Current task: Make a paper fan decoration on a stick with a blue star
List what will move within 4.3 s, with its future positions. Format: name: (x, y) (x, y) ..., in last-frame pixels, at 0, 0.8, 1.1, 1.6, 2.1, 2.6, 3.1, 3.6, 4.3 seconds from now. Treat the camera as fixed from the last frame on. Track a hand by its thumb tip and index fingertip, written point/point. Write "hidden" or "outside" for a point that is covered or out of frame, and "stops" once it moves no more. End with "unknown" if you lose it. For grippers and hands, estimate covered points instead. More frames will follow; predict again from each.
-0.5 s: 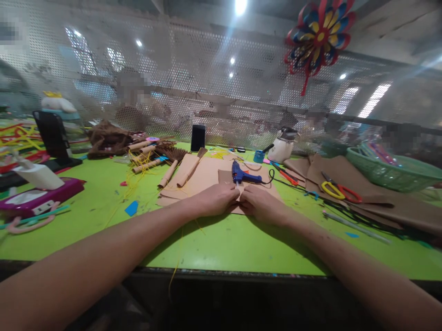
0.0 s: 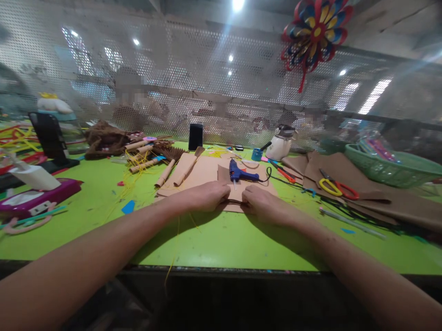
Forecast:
folded brown paper strip: (235, 201) (233, 194) (233, 190) (237, 189) (238, 192) (242, 185) (240, 192) (235, 186) (233, 186)
left hand: (226, 201)/(224, 204) (235, 189)/(226, 205) (234, 193)/(236, 199) (241, 191)/(239, 197) (241, 193)/(238, 202) (238, 188)/(232, 198) (242, 193)/(236, 204) (239, 185)/(235, 194) (239, 178)/(233, 182)
right hand: (244, 207)/(247, 207) (243, 195)/(241, 198) (240, 193)/(235, 186) (242, 185)/(245, 194) (239, 192)/(240, 196) (253, 187)/(252, 194) (244, 193)/(242, 197) (257, 173)/(256, 182) (229, 197)/(234, 214)

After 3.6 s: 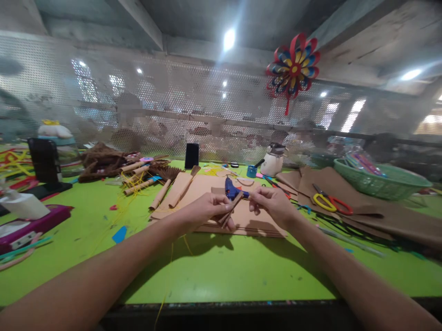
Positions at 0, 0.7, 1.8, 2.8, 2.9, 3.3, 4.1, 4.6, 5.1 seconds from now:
folded brown paper strip: (231, 208) (230, 207) (226, 194) (221, 192) (220, 191) (218, 186) (202, 166) (204, 168) (206, 167)
yellow and red scissors: (327, 200) (327, 200) (327, 200) hidden hidden hidden (248, 213) stops
left hand: (235, 206)/(232, 216) (235, 199)/(229, 203) (227, 196)/(226, 198) (222, 192)/(221, 194) (222, 191)/(220, 194) (221, 188)/(218, 189) (205, 168)/(208, 168) (209, 172)/(210, 173) (209, 171)/(211, 171)
right hand: (253, 194)/(252, 203) (226, 219)/(232, 238) (239, 204)/(241, 216) unknown

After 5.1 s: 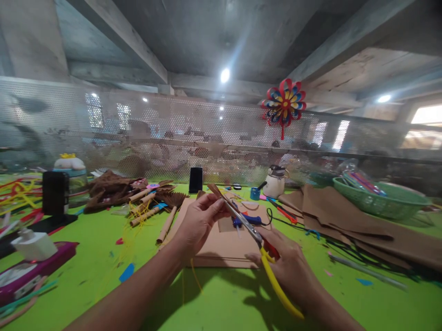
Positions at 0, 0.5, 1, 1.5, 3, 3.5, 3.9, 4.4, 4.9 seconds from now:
folded brown paper strip: (220, 198) (220, 199) (221, 200) (225, 203) (234, 221) (230, 219) (215, 211) (211, 210) (219, 217)
yellow and red scissors: (262, 244) (262, 245) (261, 244) (261, 247) (314, 212) (337, 225) (356, 236) stops
small brown paper square: (227, 223) (227, 223) (227, 223) (227, 223) (227, 223) (227, 223) (227, 223) (224, 230) (238, 190)
left hand: (224, 202)/(225, 202) (225, 203)/(224, 202) (227, 206)/(224, 203) (231, 211)/(228, 211) (238, 224)/(232, 222) (228, 231)/(229, 229) (214, 217)/(216, 215) (212, 217)/(212, 212) unknown
right hand: (253, 255)/(253, 231) (255, 257)/(253, 234) (255, 255)/(252, 238) (253, 255)/(250, 238) (311, 215)/(311, 209) unknown

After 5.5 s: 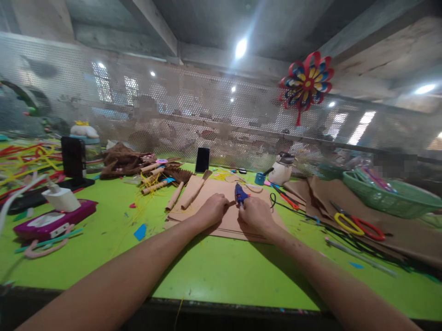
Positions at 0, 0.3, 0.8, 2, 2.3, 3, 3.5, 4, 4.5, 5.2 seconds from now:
small brown paper square: (243, 176) (241, 182) (237, 195) (258, 203) (257, 202) (265, 213) (243, 187) (247, 206) (252, 207) (253, 207)
left hand: (229, 207)/(229, 212) (233, 208)/(235, 211) (229, 185)/(232, 192) (237, 190)/(237, 193) (238, 191)/(237, 193) (244, 217)/(242, 219) (238, 195)/(239, 191) (235, 196)/(230, 198) (238, 194)/(231, 195) (235, 195)/(239, 190)
right hand: (243, 206)/(246, 210) (236, 209)/(241, 214) (244, 198)/(239, 187) (252, 192)/(255, 197) (251, 192)/(256, 198) (250, 197)/(249, 195) (245, 193)/(245, 199) (245, 200)/(247, 205) (246, 197)/(244, 194) (248, 197)/(245, 191)

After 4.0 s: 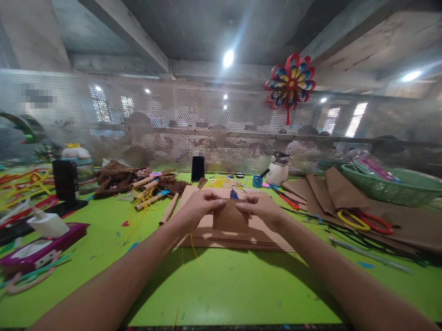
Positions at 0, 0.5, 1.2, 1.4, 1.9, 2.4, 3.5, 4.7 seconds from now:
small brown paper square: (230, 216) (236, 217) (236, 216) (237, 217) (236, 221) (236, 220) (235, 228) (241, 225)
left hand: (227, 204)/(223, 206) (230, 202)/(224, 203) (227, 203)/(231, 197) (227, 204)/(232, 198) (227, 202)/(231, 203) (230, 206)/(233, 203) (236, 212)/(228, 225) (237, 213)/(240, 217)
right hand: (237, 207)/(241, 212) (239, 203)/(237, 201) (240, 203)/(237, 198) (241, 204)/(239, 197) (240, 206)/(237, 204) (242, 205)/(240, 200) (243, 215)/(237, 209) (240, 209)/(240, 210)

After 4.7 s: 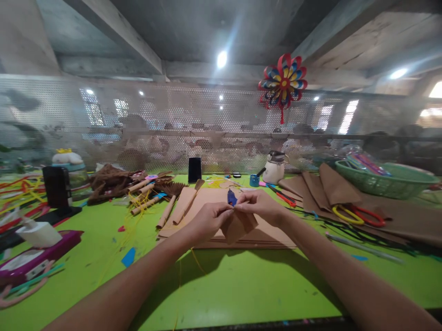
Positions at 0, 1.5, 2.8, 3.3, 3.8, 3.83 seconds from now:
left hand: (234, 213)/(238, 217) (234, 213)/(238, 216) (237, 216)/(236, 222) (233, 214)/(233, 220) (237, 215)/(231, 225) (238, 216)/(232, 225)
right hand: (237, 209)/(238, 210) (247, 207)/(237, 205) (240, 204)/(246, 215) (233, 201)/(236, 205) (235, 208)/(240, 208) (235, 207)/(240, 208)

